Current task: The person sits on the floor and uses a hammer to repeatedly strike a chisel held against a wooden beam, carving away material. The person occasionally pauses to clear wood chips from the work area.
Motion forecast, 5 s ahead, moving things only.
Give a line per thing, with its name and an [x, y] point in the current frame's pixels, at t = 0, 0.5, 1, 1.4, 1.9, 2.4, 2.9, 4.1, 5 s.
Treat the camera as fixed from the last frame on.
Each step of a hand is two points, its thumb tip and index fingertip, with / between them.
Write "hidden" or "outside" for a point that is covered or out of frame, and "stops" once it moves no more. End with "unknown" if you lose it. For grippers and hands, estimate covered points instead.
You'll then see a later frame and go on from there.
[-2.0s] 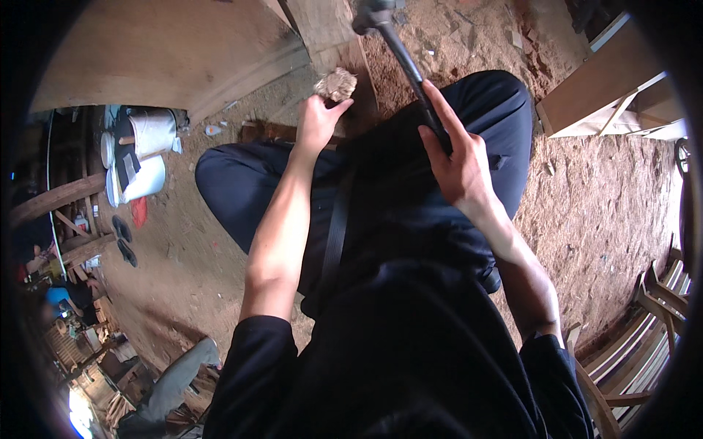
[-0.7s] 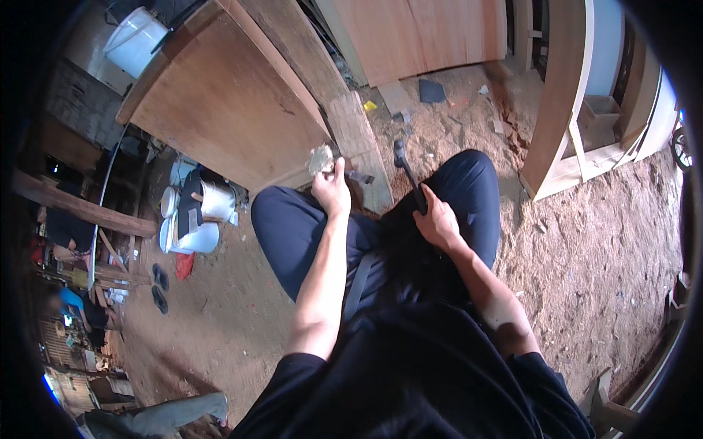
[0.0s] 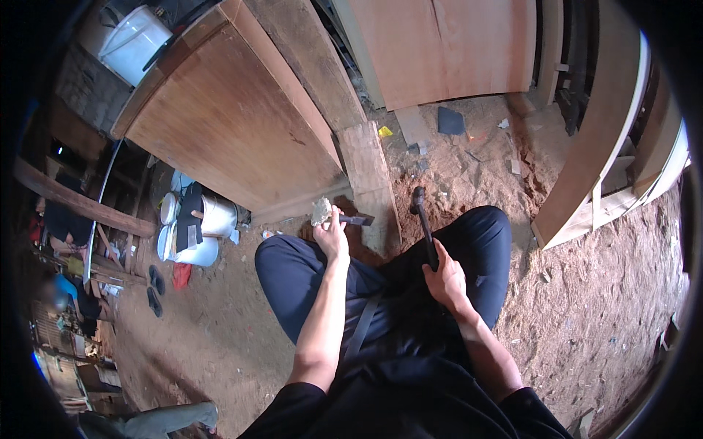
chisel with frayed wooden handle: [341, 218] [332, 207] [323, 205] [321, 206] [320, 204] [370, 204] [376, 210] [380, 213] [380, 219]
left hand: [333, 207]/[332, 206] [319, 204]/[319, 204] [308, 201]/[313, 204] [309, 203]/[313, 203] [317, 197]/[317, 197] [381, 206]/[375, 196] [387, 211]/[382, 199] [391, 216]/[385, 201] [392, 221]/[385, 207]

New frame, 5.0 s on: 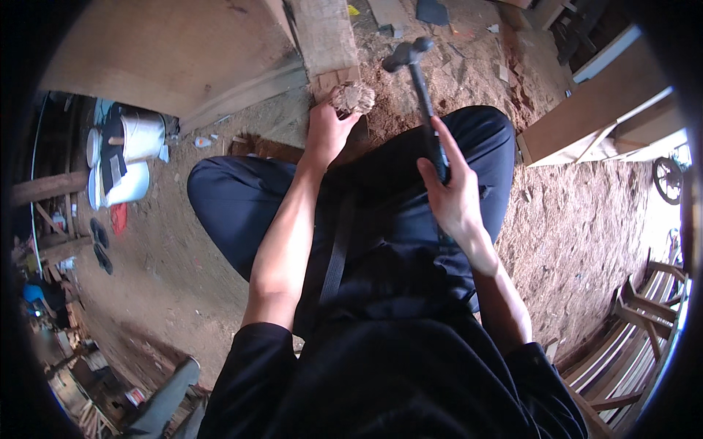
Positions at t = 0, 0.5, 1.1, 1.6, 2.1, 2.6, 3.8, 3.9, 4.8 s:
ball-peen hammer with dark handle: [423, 99] [378, 119] [394, 83] [426, 64] [396, 86] [384, 108] [372, 105] [367, 74] [354, 99]
right hand: [426, 163]/[440, 119] [413, 184]/[407, 135] [412, 162]/[414, 100] [419, 147]/[428, 84] [411, 157]/[413, 105] [415, 169]/[409, 119] [411, 164]/[394, 115] [405, 149]/[388, 92] [399, 149]/[378, 103]

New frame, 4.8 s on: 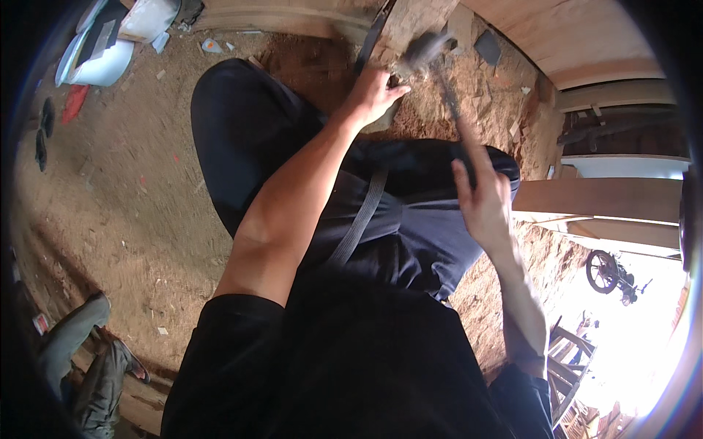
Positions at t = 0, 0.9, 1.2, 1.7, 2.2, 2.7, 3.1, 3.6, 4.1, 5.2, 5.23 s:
ball-peen hammer with dark handle: [450, 99] [479, 82] [470, 105] [503, 79] [506, 80] [454, 99] [488, 91] [532, 85] [483, 87] [487, 146] [486, 152]
right hand: [464, 162]/[473, 117] [475, 157]/[489, 110] [477, 161]/[487, 118] [484, 152]/[502, 106] [488, 154]/[509, 110] [471, 155]/[482, 110] [480, 158]/[500, 115] [512, 154]/[536, 111] [484, 153]/[496, 107] [472, 193]/[491, 166] [469, 197]/[488, 171]

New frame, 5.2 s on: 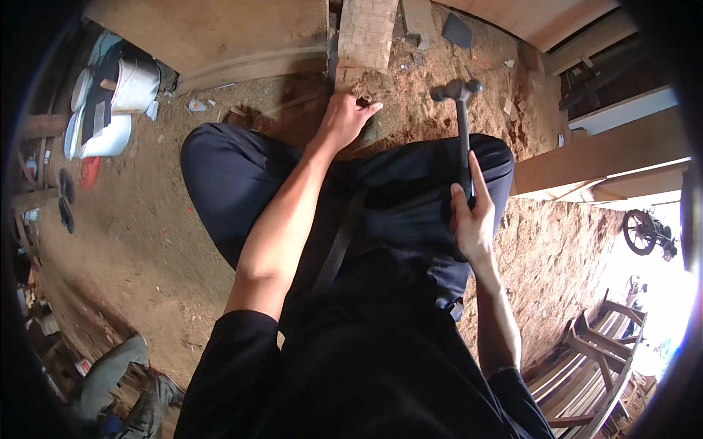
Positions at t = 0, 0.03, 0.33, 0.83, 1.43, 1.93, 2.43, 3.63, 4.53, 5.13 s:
ball-peen hammer with dark handle: [464, 134] [465, 140] [462, 135] [462, 135] [459, 134] [457, 134] [492, 126] [471, 111] [499, 86] [442, 102]
chisel with frayed wooden handle: [368, 94] [370, 93] [380, 88] [387, 91] [388, 91] [393, 104] [385, 104] [382, 98] stops
left hand: [381, 105]/[376, 93] [383, 102]/[378, 91] [393, 99]/[387, 87] [398, 100]/[396, 85] [398, 102]/[396, 86] [399, 110]/[397, 93] [393, 112]/[395, 99] [395, 106]/[394, 92] [395, 105]/[391, 92] [392, 102]/[382, 93]
right hand: [459, 186]/[474, 153] [457, 191]/[472, 159] [453, 188]/[469, 158] [453, 188]/[467, 159] [451, 187]/[463, 159] [449, 187]/[463, 157] [468, 203]/[500, 158] [451, 193]/[483, 147] [462, 163]/[487, 120] [456, 170]/[465, 123]

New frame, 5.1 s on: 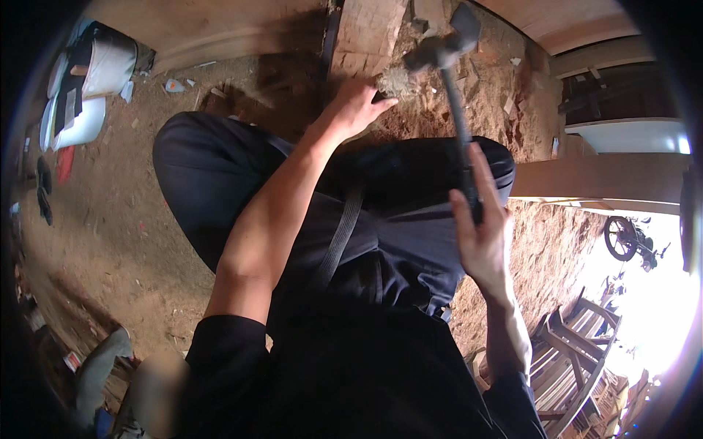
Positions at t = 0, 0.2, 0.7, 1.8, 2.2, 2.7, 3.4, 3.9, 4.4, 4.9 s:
ball-peen hammer with dark handle: [458, 115] [541, 114] [439, 125] [532, 126] [501, 135] [479, 163] [473, 158] [484, 162] [516, 240] [381, 234]
chisel with frayed wooden handle: [387, 90] [390, 88] [388, 92] [384, 94] [386, 98] [380, 87] [369, 99] [362, 89] [348, 125] [256, 48]
left hand: [394, 98]/[384, 86] [399, 101]/[389, 86] [398, 102]/[384, 90] [393, 104]/[376, 96] [391, 111]/[374, 106] [391, 100]/[383, 84] [381, 111]/[378, 93] [381, 105]/[369, 84] [434, 84]/[389, 38] [274, 37]/[268, 28]
right hand: [462, 193]/[482, 145] [464, 189]/[489, 141] [451, 191]/[473, 148] [462, 202]/[492, 164] [446, 206]/[478, 169] [452, 215]/[477, 187] [448, 212]/[472, 183] [451, 218]/[481, 186] [460, 296]/[507, 263] [370, 279]/[401, 240]

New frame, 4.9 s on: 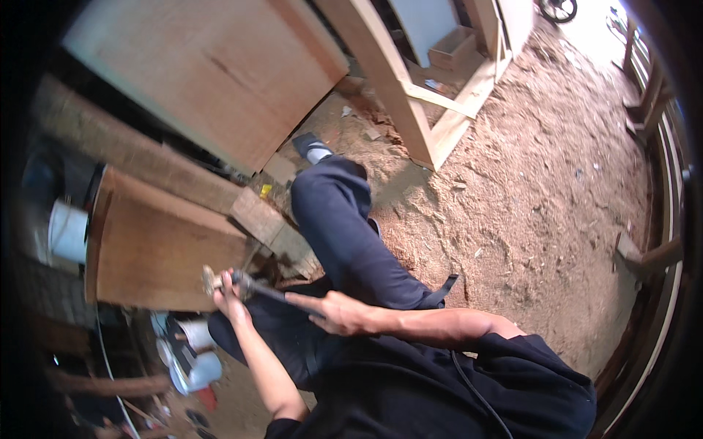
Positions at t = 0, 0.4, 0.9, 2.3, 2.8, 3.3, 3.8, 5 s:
ball-peen hammer with dark handle: [275, 295] [274, 300] [290, 279] [367, 237] [356, 195] [338, 189] [336, 193] [337, 198]
chisel with frayed wooden handle: [225, 281] [236, 292] [196, 259] [287, 249] [333, 226] [330, 209] [353, 215] [352, 215]
left hand: [223, 274]/[224, 273] [233, 285]/[230, 284] [194, 255]/[189, 249] [295, 243]/[291, 236] [331, 237]/[330, 216] [334, 216]/[328, 202] [266, 239]/[264, 243] [255, 231]/[266, 232]
right hand: [316, 318]/[290, 291] [315, 330]/[291, 301] [324, 311]/[310, 277] [373, 268]/[380, 246] [360, 239]/[372, 219] [353, 229]/[358, 215] [348, 232]/[346, 216] [347, 235]/[348, 220]

